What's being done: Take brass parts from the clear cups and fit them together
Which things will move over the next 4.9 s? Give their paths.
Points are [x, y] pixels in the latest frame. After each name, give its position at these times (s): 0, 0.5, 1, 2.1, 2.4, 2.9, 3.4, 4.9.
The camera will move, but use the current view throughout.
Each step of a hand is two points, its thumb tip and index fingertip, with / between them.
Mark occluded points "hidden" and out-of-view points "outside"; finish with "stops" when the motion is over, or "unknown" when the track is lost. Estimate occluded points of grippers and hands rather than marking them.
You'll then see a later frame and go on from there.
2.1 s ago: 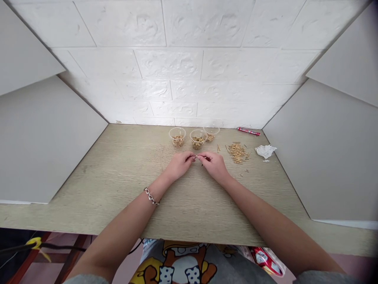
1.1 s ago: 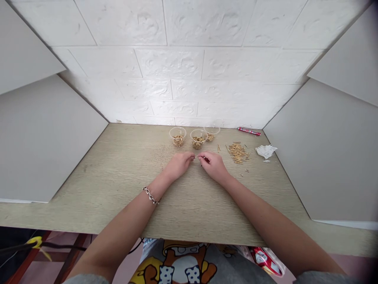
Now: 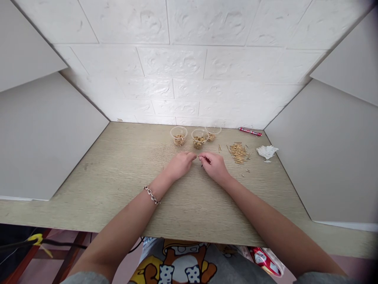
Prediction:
left hand: [192, 159]/[196, 160] [195, 157]/[197, 163] [196, 159]/[196, 165] [196, 157]/[196, 163] [198, 156]/[198, 161] [197, 157]/[198, 162] [200, 157]/[200, 161] [198, 154]/[200, 156]
right hand: [201, 158]/[197, 159] [202, 157]/[198, 158] [202, 159]/[198, 160] [201, 157]/[198, 158] [202, 156]/[197, 157] [202, 156]/[198, 158] [203, 156]/[197, 157] [200, 156]/[202, 146]

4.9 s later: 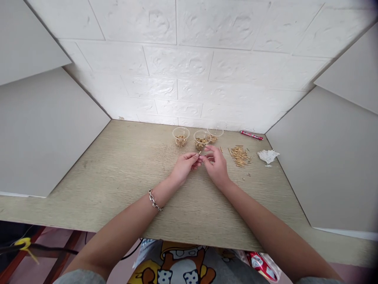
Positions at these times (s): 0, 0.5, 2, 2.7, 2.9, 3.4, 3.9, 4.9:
slim brass pin assembly: [200, 155] [198, 156] [204, 160] [202, 158] [202, 158] [210, 154] [207, 157] [200, 158]
left hand: [200, 156]/[202, 158] [198, 157]/[200, 157] [204, 168]/[207, 170] [203, 159]/[203, 163] [204, 160]/[203, 163] [201, 162]/[202, 160] [200, 162]/[201, 158] [201, 158]/[202, 160]
right hand: [202, 157]/[205, 147] [200, 160]/[197, 156] [206, 158]/[206, 161] [204, 156]/[202, 158] [204, 156]/[203, 159] [212, 155]/[212, 158] [210, 155]/[210, 160] [203, 160]/[202, 160]

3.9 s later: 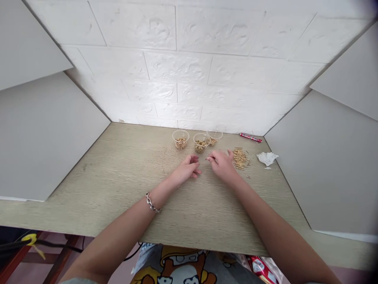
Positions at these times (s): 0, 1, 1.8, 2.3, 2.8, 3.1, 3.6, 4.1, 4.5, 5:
slim brass pin assembly: [207, 159] [200, 161] [195, 155] [195, 155] [194, 155] [197, 155] [203, 163] [203, 165] stops
tiny brass tip: hidden hidden hidden hidden [214, 134] [210, 150] [206, 164] stops
left hand: [200, 164]/[201, 160] [201, 160]/[202, 163] [198, 155]/[193, 155] [198, 155]/[193, 156] [197, 157]/[194, 154] [199, 158]/[198, 156] [205, 164]/[204, 164] [207, 165]/[206, 169] [207, 164]/[207, 167] [205, 165]/[202, 170]
right hand: [209, 158]/[209, 162] [203, 162]/[202, 163] [216, 133]/[217, 134] [214, 139]/[213, 136] [217, 132]/[215, 136] [213, 150]/[209, 151] [208, 166]/[206, 166] [208, 166]/[206, 165] [209, 166]/[204, 164] [207, 166]/[215, 176]

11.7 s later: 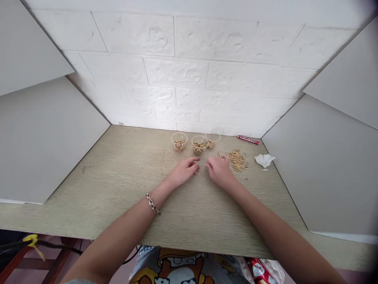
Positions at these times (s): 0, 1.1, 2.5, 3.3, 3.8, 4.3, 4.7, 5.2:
slim brass pin assembly: [207, 164] [213, 160] [202, 164] [231, 157] hidden hidden hidden hidden
small brass sleeve: hidden hidden hidden hidden hidden hidden [178, 139] [188, 148]
left hand: [198, 166]/[200, 161] [201, 166]/[203, 170] [202, 165]/[204, 169] [201, 169]/[204, 169] [201, 170]/[204, 170] [201, 171]/[206, 172] [201, 170]/[204, 170] [187, 150]/[192, 151]
right hand: [208, 163]/[210, 167] [214, 160]/[214, 165] [205, 166]/[205, 169] [235, 151]/[235, 145] [188, 133]/[186, 133] [179, 139]/[176, 138] [182, 137]/[180, 140] [192, 147]/[191, 150]

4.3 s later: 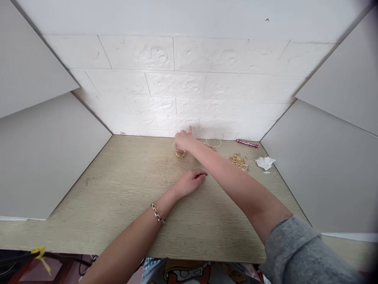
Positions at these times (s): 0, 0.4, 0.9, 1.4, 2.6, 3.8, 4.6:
small brass sleeve: hidden [180, 146] [191, 154] [192, 158] [194, 162] stops
small brass insert: hidden hidden hidden hidden [198, 147] [197, 164] [198, 163]
left hand: [205, 176]/[210, 177] [205, 176]/[208, 176] [191, 156]/[196, 157] [193, 158]/[195, 161] [196, 163]/[197, 166] [198, 165]/[198, 168] [196, 163]/[196, 169]
right hand: [181, 146]/[178, 144] [184, 144]/[182, 147] [195, 153]/[194, 156] [201, 145]/[200, 146] [199, 150]/[196, 150] [198, 165]/[196, 165] [200, 163]/[198, 167]

